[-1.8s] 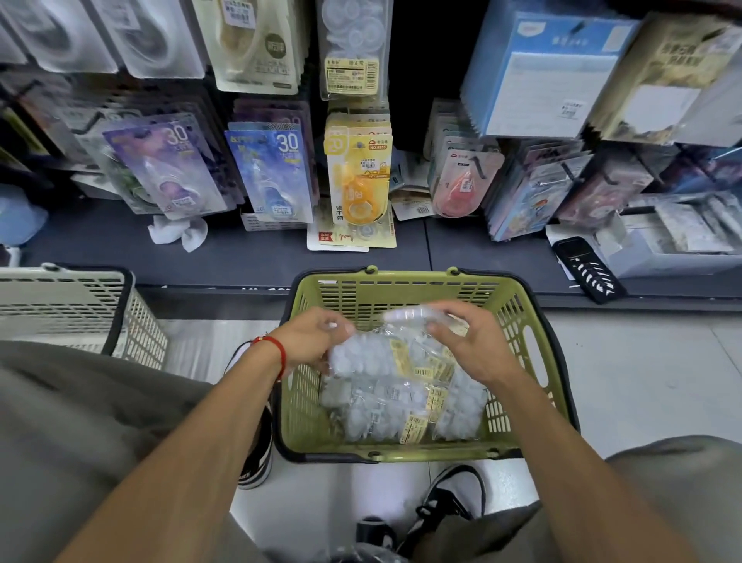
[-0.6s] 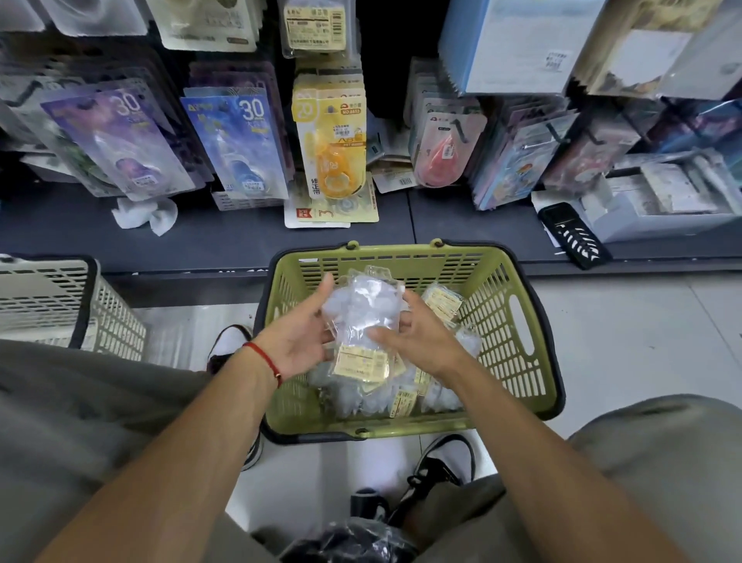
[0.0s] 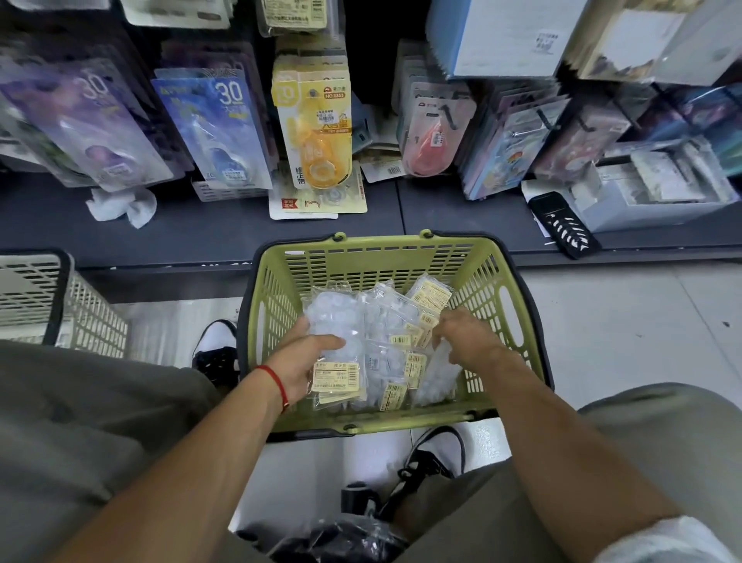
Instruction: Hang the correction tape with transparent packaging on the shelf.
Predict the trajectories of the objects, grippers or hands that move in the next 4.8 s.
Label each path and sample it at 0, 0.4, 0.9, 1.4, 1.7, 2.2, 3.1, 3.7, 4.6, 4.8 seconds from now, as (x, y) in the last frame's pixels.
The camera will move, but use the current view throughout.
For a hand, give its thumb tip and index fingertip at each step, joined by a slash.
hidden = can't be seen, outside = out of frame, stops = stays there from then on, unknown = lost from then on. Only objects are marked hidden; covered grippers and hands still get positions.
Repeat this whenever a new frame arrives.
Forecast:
bunch of clear correction tape packs: (336, 346) (339, 335) (343, 280) outside outside outside outside outside outside outside
left hand: (345, 345)/(326, 314) (338, 303)/(346, 298) (351, 269)/(335, 249) outside outside outside outside outside outside outside
right hand: (460, 347)/(434, 340) (391, 327)/(382, 306) (361, 263)/(369, 246) outside outside outside outside (307, 42)/outside outside outside

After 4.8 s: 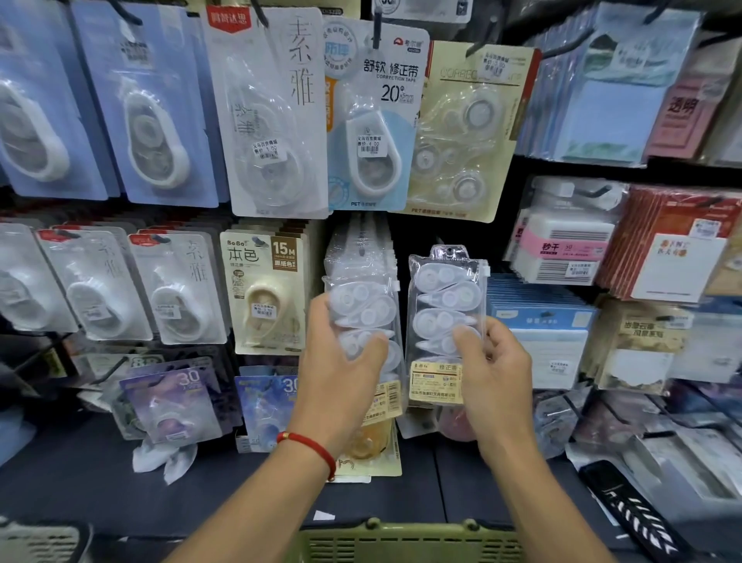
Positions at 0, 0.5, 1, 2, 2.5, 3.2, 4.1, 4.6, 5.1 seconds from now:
bunch of clear correction tape packs: (365, 339) (352, 335) (422, 327) (458, 326) (453, 318) (425, 295) stops
clear correction tape pack: (444, 327) (446, 324) (435, 307) (412, 268) (412, 268) hidden hidden hidden hidden
left hand: (381, 335)/(361, 296) (362, 339)/(348, 293) (403, 343)/(386, 291) (423, 365)/(419, 303) (424, 360)/(412, 296) (368, 366)/(380, 311) (345, 545)/(370, 517) outside outside
right hand: (457, 327)/(453, 343) (458, 328)/(457, 314) (448, 338)/(438, 356) (482, 337)/(472, 341) (479, 328)/(470, 329) (450, 354)/(466, 309) outside/(429, 560) outside outside

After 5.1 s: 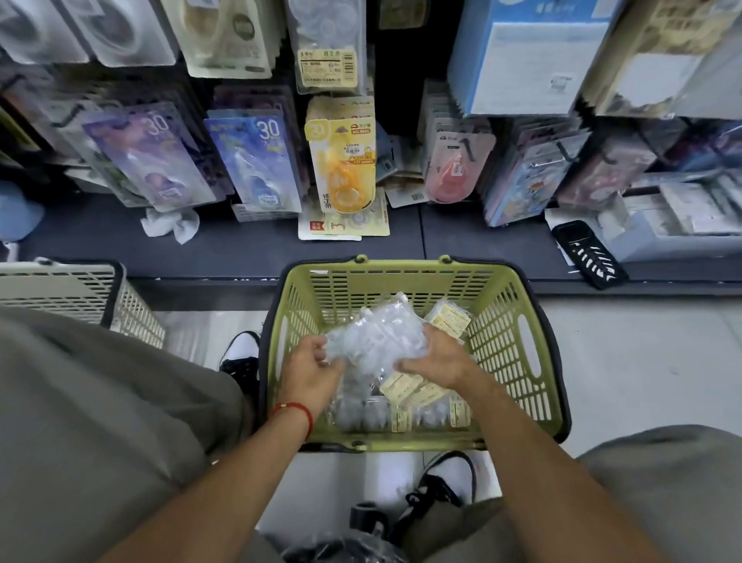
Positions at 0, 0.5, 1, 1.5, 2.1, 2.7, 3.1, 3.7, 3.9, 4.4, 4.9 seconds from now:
bunch of clear correction tape packs: (377, 346) (340, 353) (331, 325) (326, 127) outside outside outside outside outside outside outside
clear correction tape pack: hidden (408, 344) (421, 318) (426, 114) (451, 0) outside outside hidden hidden hidden hidden
clear correction tape pack: hidden hidden hidden hidden hidden hidden (398, 18) outside outside outside hidden
left hand: (342, 357)/(329, 340) (346, 352)/(339, 340) (335, 320)/(324, 308) (340, 114)/(290, 77) outside outside (398, 8)/outside outside outside outside outside
right hand: (393, 365)/(411, 328) (385, 391)/(382, 387) (422, 321)/(425, 330) (434, 101)/(422, 118) outside/(478, 42) outside/(458, 33) (400, 29)/(388, 34) outside outside (423, 10)/outside outside/(445, 7)

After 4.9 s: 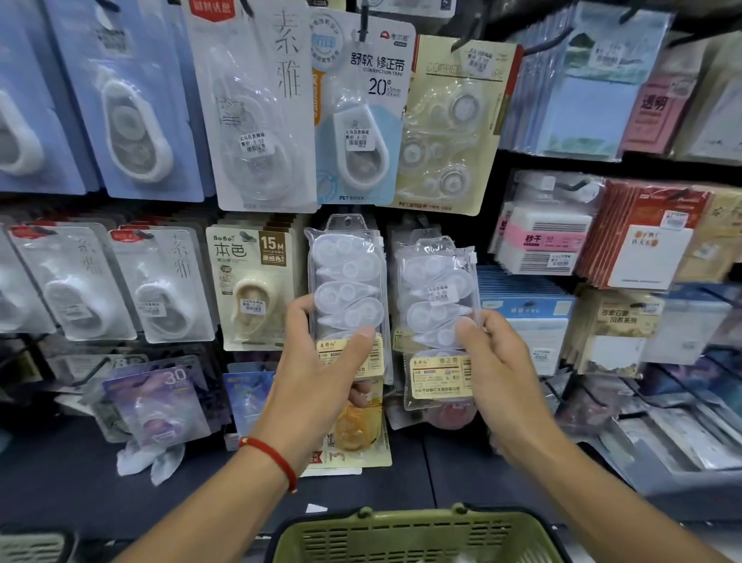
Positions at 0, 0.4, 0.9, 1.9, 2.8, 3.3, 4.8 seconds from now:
bunch of clear correction tape packs: (348, 300) (348, 298) (398, 321) (436, 318) (406, 245) (406, 261) (406, 261)
left hand: (368, 323)/(337, 303) (371, 330)/(341, 301) (389, 379)/(385, 320) (409, 369)/(400, 320) (347, 370)/(359, 301) (351, 425)/(372, 398) outside
right hand: (461, 317)/(451, 335) (470, 312)/(459, 337) (420, 340)/(411, 340) (463, 319)/(448, 340) (402, 306)/(397, 258) (413, 429)/(405, 424) outside

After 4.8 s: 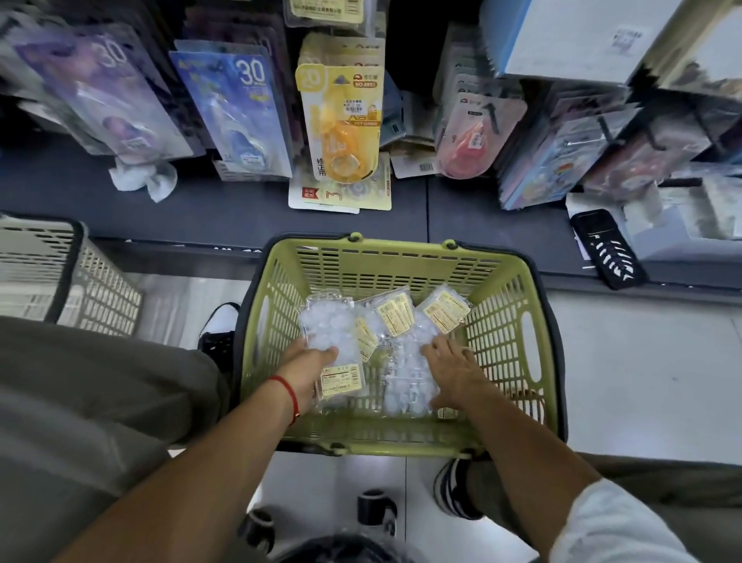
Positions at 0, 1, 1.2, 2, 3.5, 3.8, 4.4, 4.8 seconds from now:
bunch of clear correction tape packs: (333, 346) (404, 236) (416, 161) outside outside outside outside outside
left hand: (338, 354)/(326, 341) (394, 220)/(424, 232) (434, 163)/(392, 152) outside outside outside outside outside
right hand: (431, 402)/(426, 347) (434, 231)/(432, 222) (452, 145)/(432, 162) outside outside outside outside outside

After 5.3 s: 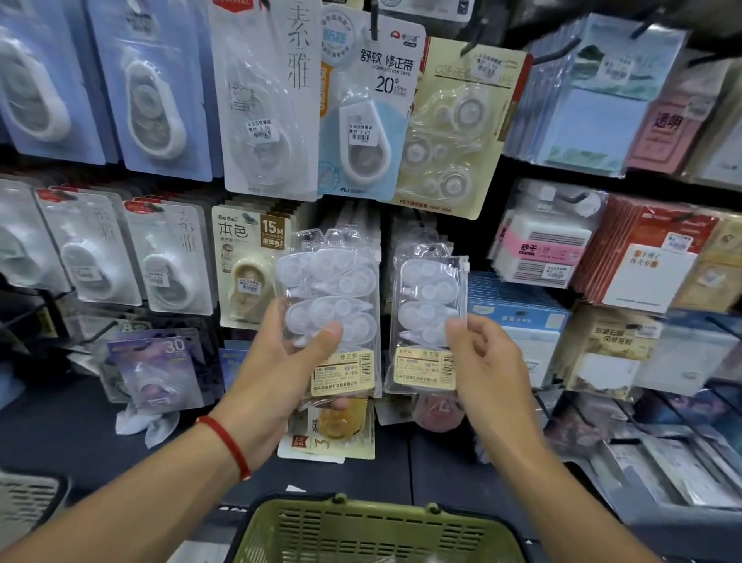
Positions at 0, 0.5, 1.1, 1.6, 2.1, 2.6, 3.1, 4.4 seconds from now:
bunch of clear correction tape packs: (330, 316) (339, 325) (337, 324) (330, 312) (338, 311) (423, 320) (426, 319) (409, 269)
clear correction tape pack: (428, 322) (421, 261) hidden hidden hidden hidden hidden hidden
clear correction tape pack: hidden (383, 334) (431, 317) (430, 315) (421, 300) hidden hidden hidden
left hand: (338, 326)/(327, 300) (372, 347)/(357, 315) (349, 347)/(343, 307) (341, 344)/(339, 307) (347, 347)/(343, 310) (377, 374)/(382, 334) (392, 376)/(387, 336) (276, 545)/(302, 518)
right hand: (448, 318)/(440, 318) (393, 349)/(390, 348) (445, 322)/(434, 330) (446, 321)/(439, 339) (438, 335)/(454, 305) (442, 321)/(429, 335) (453, 315)/(433, 333) (384, 468)/(380, 475)

